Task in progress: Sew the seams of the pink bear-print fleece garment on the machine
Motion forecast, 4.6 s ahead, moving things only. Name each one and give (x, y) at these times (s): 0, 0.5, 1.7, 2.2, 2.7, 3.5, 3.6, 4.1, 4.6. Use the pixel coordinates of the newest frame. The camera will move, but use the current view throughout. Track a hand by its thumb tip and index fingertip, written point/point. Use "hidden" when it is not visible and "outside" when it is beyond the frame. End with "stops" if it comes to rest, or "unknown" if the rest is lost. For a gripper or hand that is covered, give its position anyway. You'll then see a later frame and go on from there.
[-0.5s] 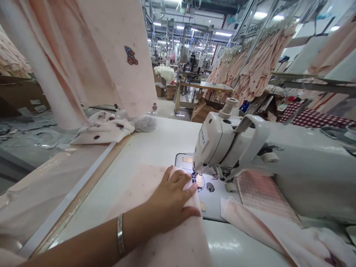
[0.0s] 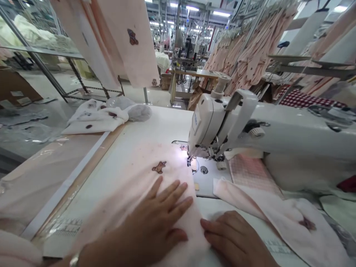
pink bear-print fleece garment: (147, 200) (149, 176) (152, 210) hidden hidden (134, 220) (132, 223) (135, 219) (140, 219)
left hand: (189, 233)/(196, 202) (184, 208)/(191, 183) (175, 153)/(172, 155) unknown
right hand: (216, 238)/(206, 236) (207, 215)/(197, 211) unknown

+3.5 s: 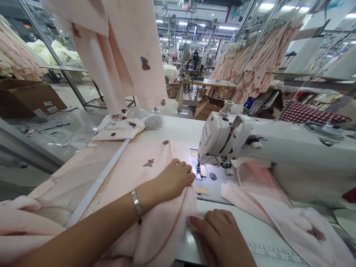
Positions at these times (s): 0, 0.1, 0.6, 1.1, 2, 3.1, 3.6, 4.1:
pink bear-print fleece garment: (153, 215) (152, 217) (154, 214) (159, 214) (157, 204) (159, 190) (143, 201) (157, 182)
left hand: (189, 180)/(188, 182) (189, 181)/(188, 182) (191, 182)/(191, 184) (192, 184)/(188, 186) (197, 186)/(200, 175) (193, 161)/(194, 160) (192, 235)/(199, 226) (148, 205)/(154, 202)
right hand: (199, 228)/(189, 220) (191, 234)/(178, 221) (200, 242)/(192, 243) (203, 245)/(193, 246) (208, 208)/(197, 210) (201, 183)/(196, 180) (135, 180)/(133, 162) (205, 206)/(198, 188)

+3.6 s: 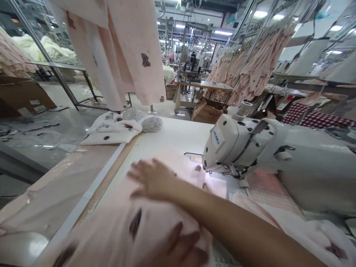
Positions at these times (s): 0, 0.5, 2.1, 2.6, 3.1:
pink bear-print fleece garment: (142, 219) (158, 196) (146, 171) (151, 169) (158, 221)
left hand: (201, 261)/(208, 248) (149, 227)/(156, 222) (200, 200)/(205, 187) (198, 185)/(198, 178) (211, 251)/(218, 235)
right hand: (132, 192)/(130, 170) (215, 222)/(205, 201) (208, 176)/(210, 174) unknown

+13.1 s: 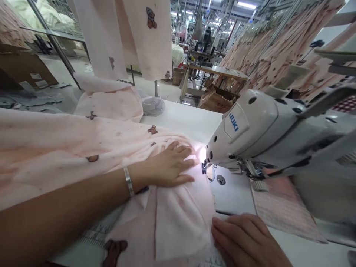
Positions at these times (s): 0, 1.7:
left hand: (194, 181)/(199, 164) (155, 175)/(161, 191)

